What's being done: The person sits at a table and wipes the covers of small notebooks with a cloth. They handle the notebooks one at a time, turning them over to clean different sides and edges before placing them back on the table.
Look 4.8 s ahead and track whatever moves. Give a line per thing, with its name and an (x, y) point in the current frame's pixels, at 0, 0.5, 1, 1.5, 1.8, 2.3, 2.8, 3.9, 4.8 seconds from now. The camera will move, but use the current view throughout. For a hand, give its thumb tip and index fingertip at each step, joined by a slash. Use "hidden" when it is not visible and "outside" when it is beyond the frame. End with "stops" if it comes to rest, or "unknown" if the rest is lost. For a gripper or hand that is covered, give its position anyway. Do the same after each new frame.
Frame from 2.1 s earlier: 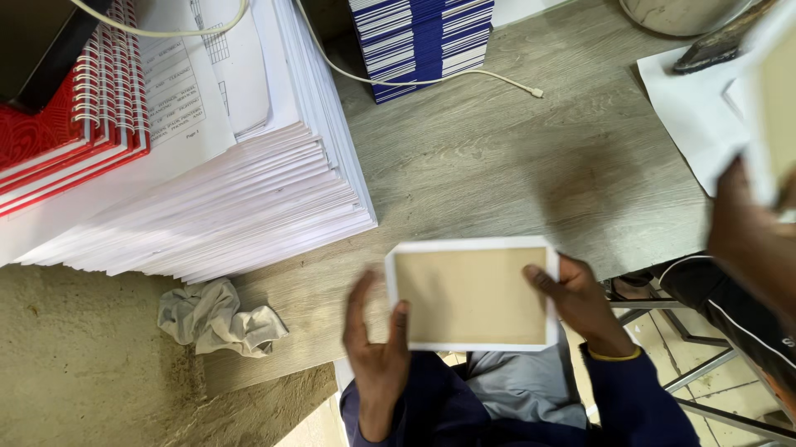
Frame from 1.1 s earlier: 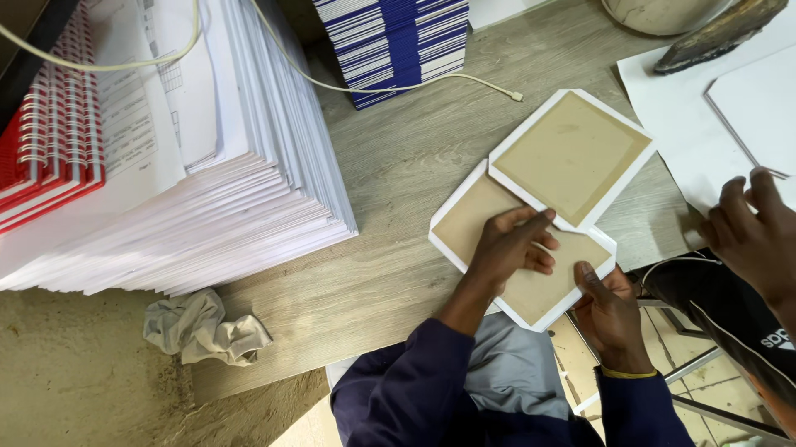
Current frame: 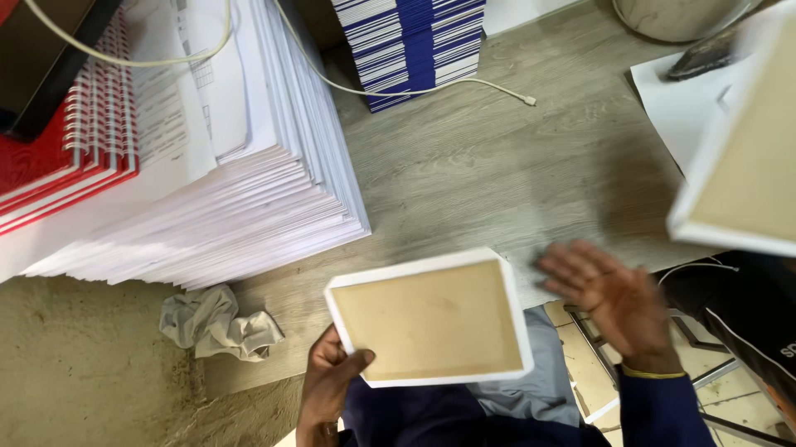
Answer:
tan cover board with red and white folded edges: (428, 320) (445, 331) (428, 297) (431, 281) (428, 276) (426, 276) (427, 279) (426, 289) (408, 299)
crumpled off-white cloth: (216, 325) (216, 325) (216, 325) (216, 325) (216, 325) (216, 325) (216, 325) (216, 325) (579, 160)
left hand: (376, 353)/(368, 318) (389, 344)/(383, 315) (382, 289)/(369, 263) (382, 274)/(361, 251) (384, 271)/(363, 246) (404, 284)/(399, 257) (404, 272)/(397, 246) (399, 280)/(404, 252) (408, 286)/(402, 262)
right hand: (642, 266)/(576, 244) (492, 281)/(499, 281) (479, 256)/(474, 246) (461, 243)/(465, 218) (406, 282)/(410, 233) (413, 269)/(405, 252) (414, 272)/(411, 234) (433, 270)/(452, 243) (611, 107)/(592, 107)

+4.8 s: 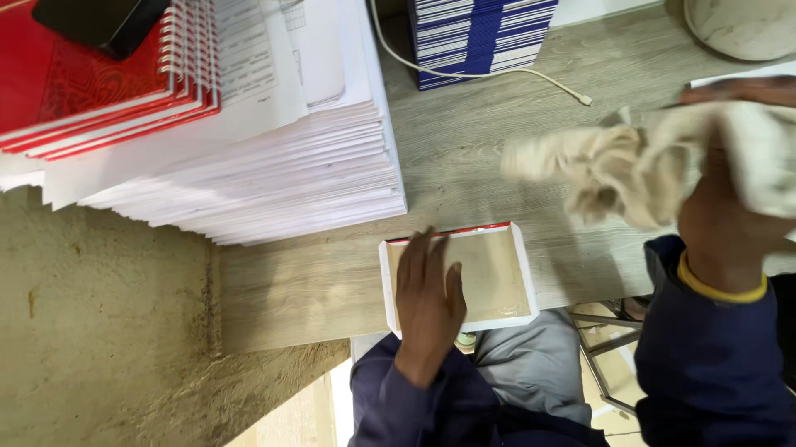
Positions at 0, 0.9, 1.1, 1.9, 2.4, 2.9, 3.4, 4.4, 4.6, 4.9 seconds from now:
tan cover board with red and white folded edges: (460, 279) (458, 279) (461, 283) (464, 284) (463, 292) (429, 317) (432, 334) (457, 281) stops
crumpled off-white cloth: (647, 164) (485, 202) (508, 179) (455, 195) (608, 177) (618, 167) (560, 188) (566, 178) stops
left hand: (454, 268)/(450, 243) (435, 258)/(432, 235) (438, 268)/(436, 243) (445, 275)/(448, 271) (506, 346)/(492, 368) (437, 351)/(422, 328) (399, 336)/(401, 313) (411, 251)/(405, 236) (412, 253)/(404, 237) (421, 271)/(423, 254)
right hand: (708, 111)/(685, 110) (444, 258)/(448, 257) (472, 238)/(478, 236) (405, 244)/(420, 240) (564, 226)/(531, 212) (581, 217)/(566, 206) (518, 224)/(503, 214) (490, 249)/(496, 229) (450, 268)/(463, 230) (435, 250)/(436, 235)

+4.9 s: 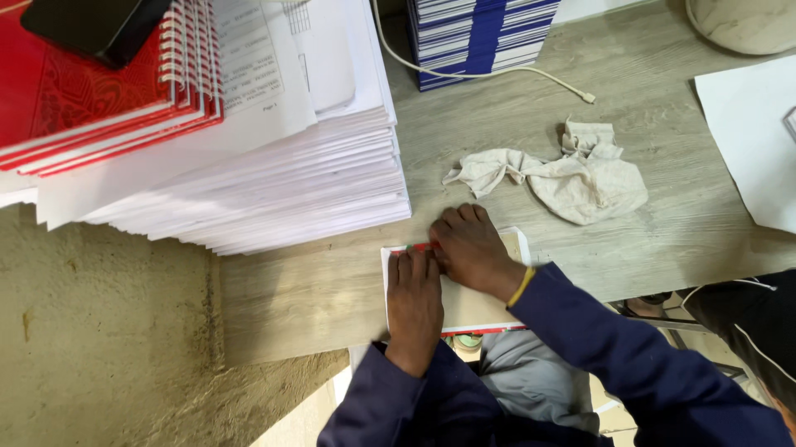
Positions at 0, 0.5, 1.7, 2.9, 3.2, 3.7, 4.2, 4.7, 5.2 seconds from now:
tan cover board with red and white folded edges: (458, 286) (460, 288) (463, 288) (463, 293) (459, 298) (464, 291) (470, 296) (463, 303) (467, 303)
crumpled off-white cloth: (570, 176) (570, 176) (570, 176) (540, 206) (493, 216) (488, 223) (582, 200) stops
left hand: (427, 275)/(428, 258) (443, 270)/(440, 239) (442, 271)/(439, 240) (434, 280)/(438, 272) (439, 279)/(442, 276) (447, 295)/(446, 296) (445, 284)/(449, 279) (476, 362)/(464, 376) (418, 277)/(429, 262)
right hand: (440, 253)/(440, 237) (453, 270)/(447, 259) (487, 262)/(495, 246) (450, 233)/(455, 235) (400, 240)/(421, 249) (391, 245)/(401, 247) (538, 232)/(549, 228) (465, 275)/(471, 246) (510, 256)/(498, 250)

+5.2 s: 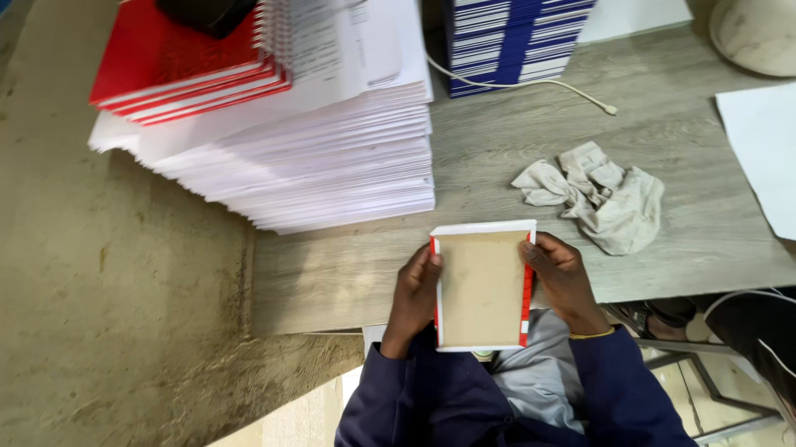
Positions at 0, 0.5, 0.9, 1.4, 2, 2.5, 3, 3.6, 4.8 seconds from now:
tan cover board with red and white folded edges: (483, 287) (484, 295) (489, 303) (474, 297) (472, 300) (473, 297) (481, 301) (484, 300) (485, 292)
left hand: (438, 256)/(449, 245) (433, 250)/(437, 237) (438, 258)/(438, 247) (425, 252)/(425, 242) (423, 257)/(423, 247) (425, 258)/(425, 249) (426, 261)/(435, 259) (432, 266)/(440, 262) (430, 237)/(441, 232)
right hand: (527, 246)/(515, 241) (527, 239)/(526, 229) (523, 238)/(527, 237) (521, 239)/(516, 237) (512, 241)/(510, 246) (517, 237)/(518, 250) (528, 239)/(528, 254) (532, 241)/(535, 257) (514, 228)/(510, 226)

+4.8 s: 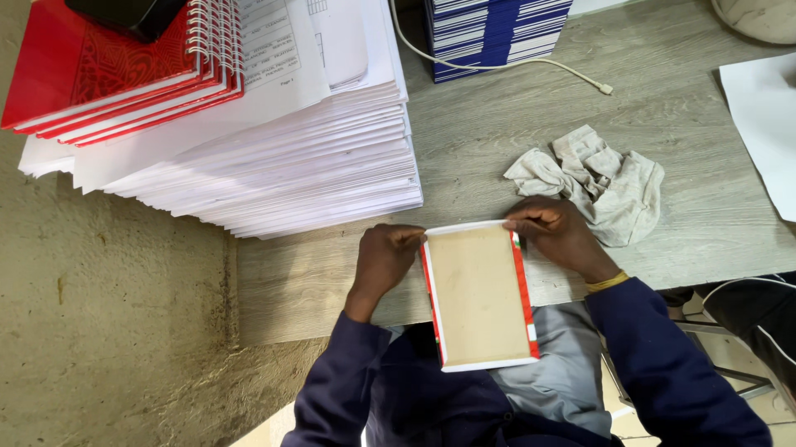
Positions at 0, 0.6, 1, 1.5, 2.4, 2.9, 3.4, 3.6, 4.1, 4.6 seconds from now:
tan cover board with red and white folded edges: (479, 297) (474, 298) (464, 308) (446, 323) (449, 322) (450, 328) (440, 328) (444, 338) (461, 332) (469, 326)
crumpled off-white cloth: (596, 183) (596, 183) (596, 183) (579, 187) (484, 210) (479, 207) (467, 194) stops
left hand: (419, 241)/(430, 235) (422, 235)/(428, 228) (433, 258)/(440, 232) (434, 268)/(455, 252) (435, 278)/(454, 258) (437, 282)/(455, 263) (482, 384)/(489, 371) (520, 409)/(526, 388) (465, 355)/(452, 327) (413, 287)/(430, 303)
right hand: (507, 227)/(502, 225) (458, 255)/(465, 225) (460, 269)/(472, 250) (582, 242)/(579, 225) (472, 262)/(470, 269) (462, 253)/(461, 260) (422, 248)/(416, 236) (414, 299)/(413, 286) (498, 274)/(499, 270) (508, 266)/(502, 253)

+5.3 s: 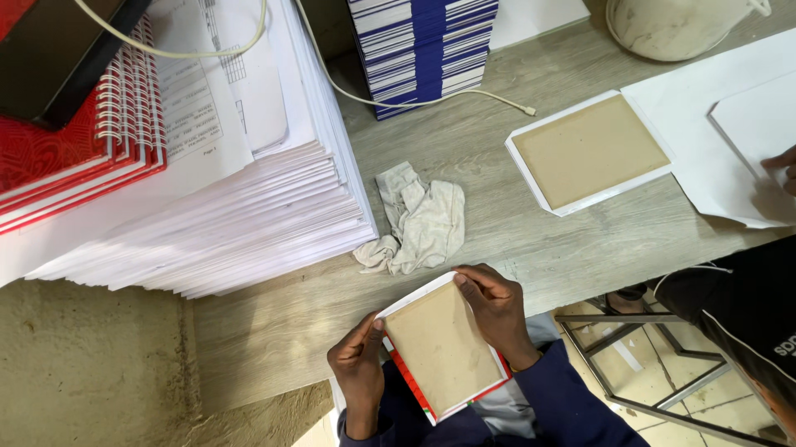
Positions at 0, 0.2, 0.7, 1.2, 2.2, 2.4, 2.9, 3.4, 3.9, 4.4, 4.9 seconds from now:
tan cover board with red and white folded edges: (440, 346) (438, 352) (429, 346) (427, 345) (438, 342) (438, 347) (433, 348) (433, 350) (432, 356) (415, 376) (416, 374)
crumpled off-white cloth: (418, 223) (418, 223) (418, 223) (418, 223) (418, 223) (418, 223) (418, 223) (418, 223) (418, 223) (418, 223) (446, 273)
left hand: (379, 322)/(380, 308) (375, 324)/(377, 311) (367, 319)/(367, 309) (371, 321)/(371, 313) (377, 322)/(389, 311) (378, 325)/(391, 306) (374, 320)/(389, 317) (372, 300)/(374, 296) (384, 313)/(385, 298) (394, 333)/(405, 301) (393, 336)/(403, 311)
right hand: (457, 280)/(451, 272) (452, 280)/(447, 274) (456, 280)/(449, 284) (459, 282)/(458, 288) (478, 276)/(477, 287) (480, 274)/(480, 286) (473, 275)/(470, 286) (445, 275)/(437, 269) (412, 308)/(424, 291) (436, 304)/(430, 302) (476, 313)/(473, 322)

